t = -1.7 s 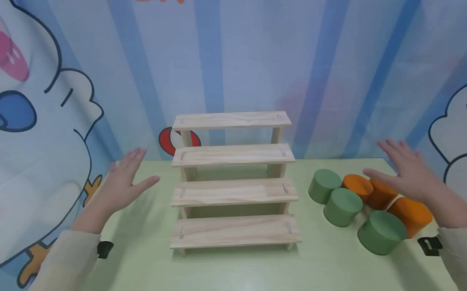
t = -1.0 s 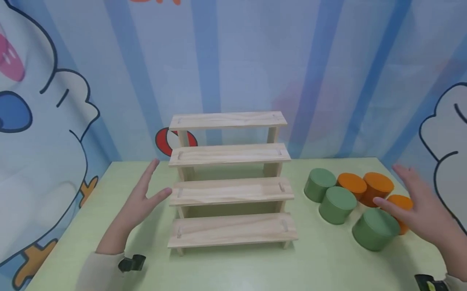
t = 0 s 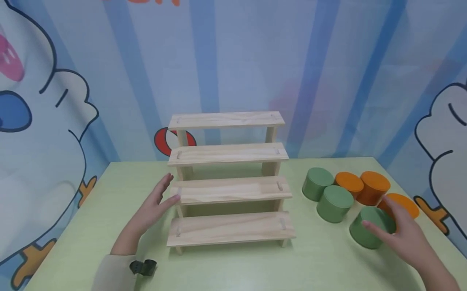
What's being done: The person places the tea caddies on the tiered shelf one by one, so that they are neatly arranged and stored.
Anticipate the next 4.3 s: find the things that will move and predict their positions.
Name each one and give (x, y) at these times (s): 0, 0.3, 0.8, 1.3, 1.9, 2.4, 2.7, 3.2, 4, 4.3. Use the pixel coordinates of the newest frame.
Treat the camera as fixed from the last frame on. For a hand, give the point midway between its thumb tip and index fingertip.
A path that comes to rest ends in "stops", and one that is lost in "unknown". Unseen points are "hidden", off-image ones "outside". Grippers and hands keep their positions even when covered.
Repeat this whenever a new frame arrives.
green tea caddy: (371, 227) (371, 227) (371, 227) (371, 227) (371, 226) (375, 209) (375, 193) (355, 166) (292, 143) (270, 139)
right hand: (362, 201) (361, 203) (362, 207) (364, 210) (364, 209) (366, 195) (365, 179) (343, 153) (286, 133) (266, 128)

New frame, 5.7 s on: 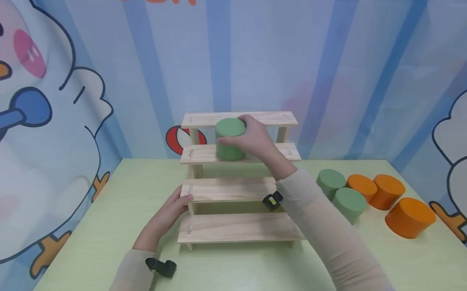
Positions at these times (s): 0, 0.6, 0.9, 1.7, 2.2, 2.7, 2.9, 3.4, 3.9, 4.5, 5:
right hand: (227, 130) (222, 132) (221, 132) (221, 130) (237, 126) (281, 130) (302, 139) (353, 158) (409, 177) (427, 193) (418, 200)

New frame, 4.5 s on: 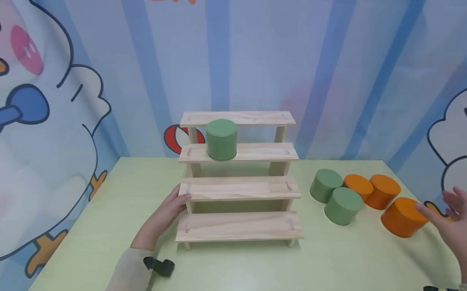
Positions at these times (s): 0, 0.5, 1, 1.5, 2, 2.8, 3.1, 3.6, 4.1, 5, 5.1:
orange tea caddy: (404, 217) (404, 217) (404, 217) (405, 217) (404, 217) (413, 210) (415, 201) (403, 187) (377, 173) (321, 146) (314, 143)
right hand: (422, 193) (413, 200) (405, 201) (401, 203) (395, 203) (408, 194) (407, 186) (394, 172) (370, 159) (318, 136) (312, 133)

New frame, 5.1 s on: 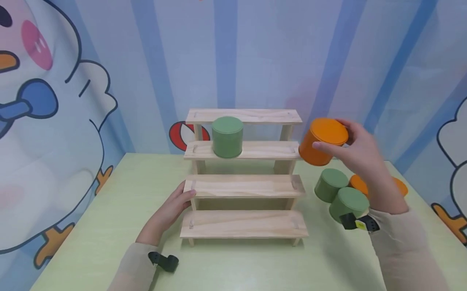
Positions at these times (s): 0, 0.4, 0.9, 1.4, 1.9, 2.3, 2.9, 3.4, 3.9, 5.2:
orange tea caddy: (323, 141) (300, 137) (280, 134) (270, 136) (265, 137) stops
right hand: (318, 132) (297, 127) (275, 126) (266, 127) (261, 127) (261, 128) (260, 128) (266, 127) (287, 130) (351, 170)

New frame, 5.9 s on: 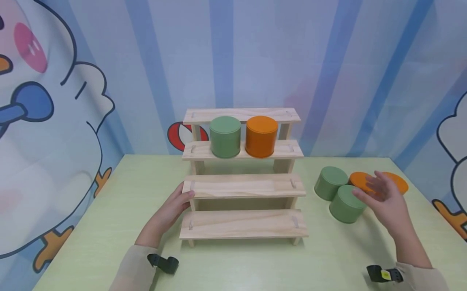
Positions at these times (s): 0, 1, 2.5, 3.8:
green tea caddy: (347, 205) (348, 204) (347, 204) (351, 190)
right hand: (355, 177) (348, 185) (342, 191) (345, 175)

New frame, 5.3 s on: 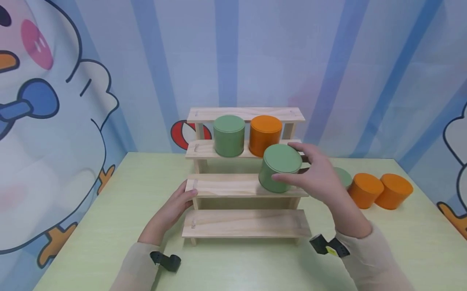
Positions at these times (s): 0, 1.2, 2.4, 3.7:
green tea caddy: (280, 168) (236, 173) (230, 175) (230, 176)
right hand: (275, 158) (235, 163) (228, 165) (256, 158)

